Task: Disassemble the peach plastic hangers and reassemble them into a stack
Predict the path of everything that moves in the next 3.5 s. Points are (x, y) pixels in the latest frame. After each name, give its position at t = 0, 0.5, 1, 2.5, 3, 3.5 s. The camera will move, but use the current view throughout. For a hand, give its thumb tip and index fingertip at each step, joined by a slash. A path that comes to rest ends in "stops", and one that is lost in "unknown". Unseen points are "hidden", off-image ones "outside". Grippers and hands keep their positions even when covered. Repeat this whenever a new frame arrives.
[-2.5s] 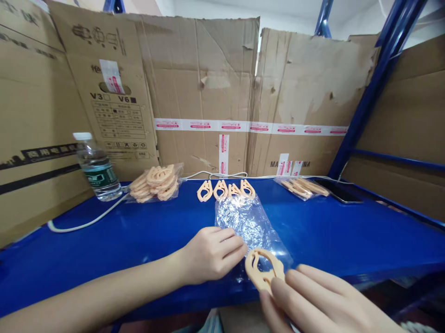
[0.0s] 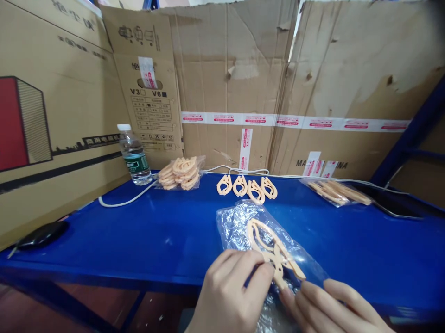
clear plastic bag: (259, 254) (254, 245) (248, 237) (263, 252) (257, 248) (256, 241)
peach folding hanger: hidden (266, 241) (260, 224) stops
peach folding hanger: (269, 188) (269, 188) (269, 188) (302, 204) (285, 283) (233, 231)
left hand: (265, 270)/(279, 271) (259, 262)/(275, 266) (255, 254)/(268, 260) (244, 256)/(259, 257) (245, 253)/(254, 252) (244, 252)/(254, 254)

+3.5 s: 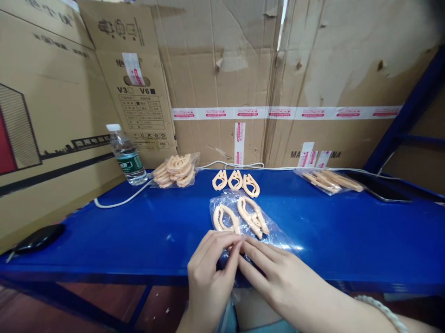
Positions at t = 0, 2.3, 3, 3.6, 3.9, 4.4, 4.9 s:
clear plastic bag: (247, 231) (246, 234) (241, 229) (250, 241) (248, 240) (248, 243) (245, 237)
peach folding hanger: (227, 224) (222, 215) hidden hidden hidden hidden hidden
peach folding hanger: (251, 186) (262, 261) (224, 216) stops
peach folding hanger: (235, 180) (235, 180) (235, 180) (236, 181) (243, 183) (270, 190) (268, 266)
right hand: (249, 276)/(234, 255) (293, 287)/(288, 306) (245, 263)/(234, 247) (243, 179)/(228, 177) (251, 182)/(241, 180) (291, 186)/(279, 182) (312, 327)/(269, 291)

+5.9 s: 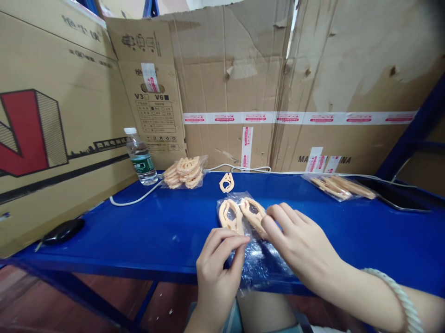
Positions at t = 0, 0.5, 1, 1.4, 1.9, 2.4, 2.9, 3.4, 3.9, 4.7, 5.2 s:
clear plastic bag: (252, 240) (259, 242) (260, 241) (258, 242) (258, 244) (255, 239) (252, 237) (254, 238) (258, 237) (259, 234) (253, 227)
peach folding hanger: (227, 183) (227, 183) (230, 183) (261, 186) (266, 209) (276, 254) (258, 219) stops
left hand: (241, 241)/(252, 243) (242, 242)/(253, 245) (241, 242)/(253, 245) (243, 240)/(252, 243) (241, 238)/(249, 239) (240, 238)/(247, 238) (241, 240)/(248, 241) (242, 240)/(250, 242) (246, 243)/(257, 243) (241, 250)/(252, 251) (241, 254)/(254, 251)
right hand: (269, 228)/(266, 230) (243, 181)/(228, 177) (238, 187)/(237, 183) (276, 182)/(266, 180) unknown

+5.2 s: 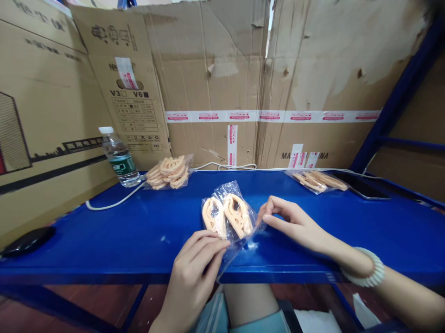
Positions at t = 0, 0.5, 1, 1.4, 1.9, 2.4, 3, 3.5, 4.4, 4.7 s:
clear plastic bag: (232, 224) (231, 218) (231, 214) (230, 216) (228, 216) stops
left hand: (219, 251)/(231, 247) (216, 244)/(225, 234) (212, 222)/(216, 220) (209, 220)/(214, 217) (204, 225)/(211, 224) (202, 226)/(208, 223) (200, 232)/(208, 235) (203, 243)/(210, 239) (217, 267)/(211, 245) (216, 268)/(211, 247)
right hand: (263, 215)/(270, 222) (256, 208)/(265, 216) (251, 214)/(262, 215) (250, 216)/(259, 214) (251, 218)/(254, 215) (254, 219)/(254, 220) (254, 221)/(254, 229) (259, 246)/(251, 227) (251, 228)/(252, 224) (255, 224)/(251, 222)

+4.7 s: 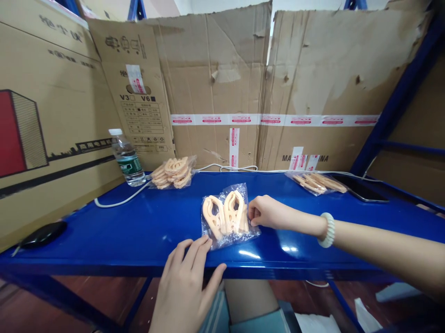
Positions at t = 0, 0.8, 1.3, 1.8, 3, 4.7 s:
clear plastic bag: (228, 216) (224, 218) (228, 235) (228, 244) (223, 255) (265, 305)
left hand: (217, 262)/(212, 242) (215, 265)/(211, 242) (210, 280)/(202, 250) (215, 274)/(199, 247) (222, 283)/(187, 245) unknown
right hand: (255, 223)/(251, 221) (253, 229)/(257, 233) (247, 267)/(251, 270) (239, 281)/(241, 284) (227, 313)/(218, 305) (295, 280)/(278, 272)

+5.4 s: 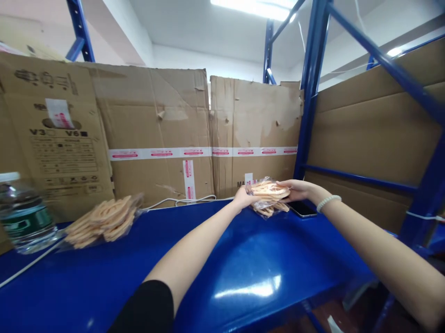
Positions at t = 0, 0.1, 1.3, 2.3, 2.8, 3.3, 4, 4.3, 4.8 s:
bag of peach hangers: (111, 216) (111, 216) (111, 216) (109, 218) (109, 218) (117, 215) (117, 218) (112, 217) (167, 218)
left hand: (266, 191)/(264, 188) (266, 190)/(264, 188) (267, 208)/(260, 195) (153, 223)/(157, 201) (128, 221)/(123, 199) (94, 209)/(84, 201) (81, 220)/(75, 217) (77, 213)/(71, 211) (143, 235)/(142, 216)
right hand: (276, 185)/(270, 190) (272, 186)/(269, 191) (268, 195)/(269, 193) (256, 170)/(255, 172) (210, 206)/(209, 208) (187, 213)/(188, 211) (123, 204)/(129, 206) (113, 205)/(121, 204) (172, 226)/(179, 219)

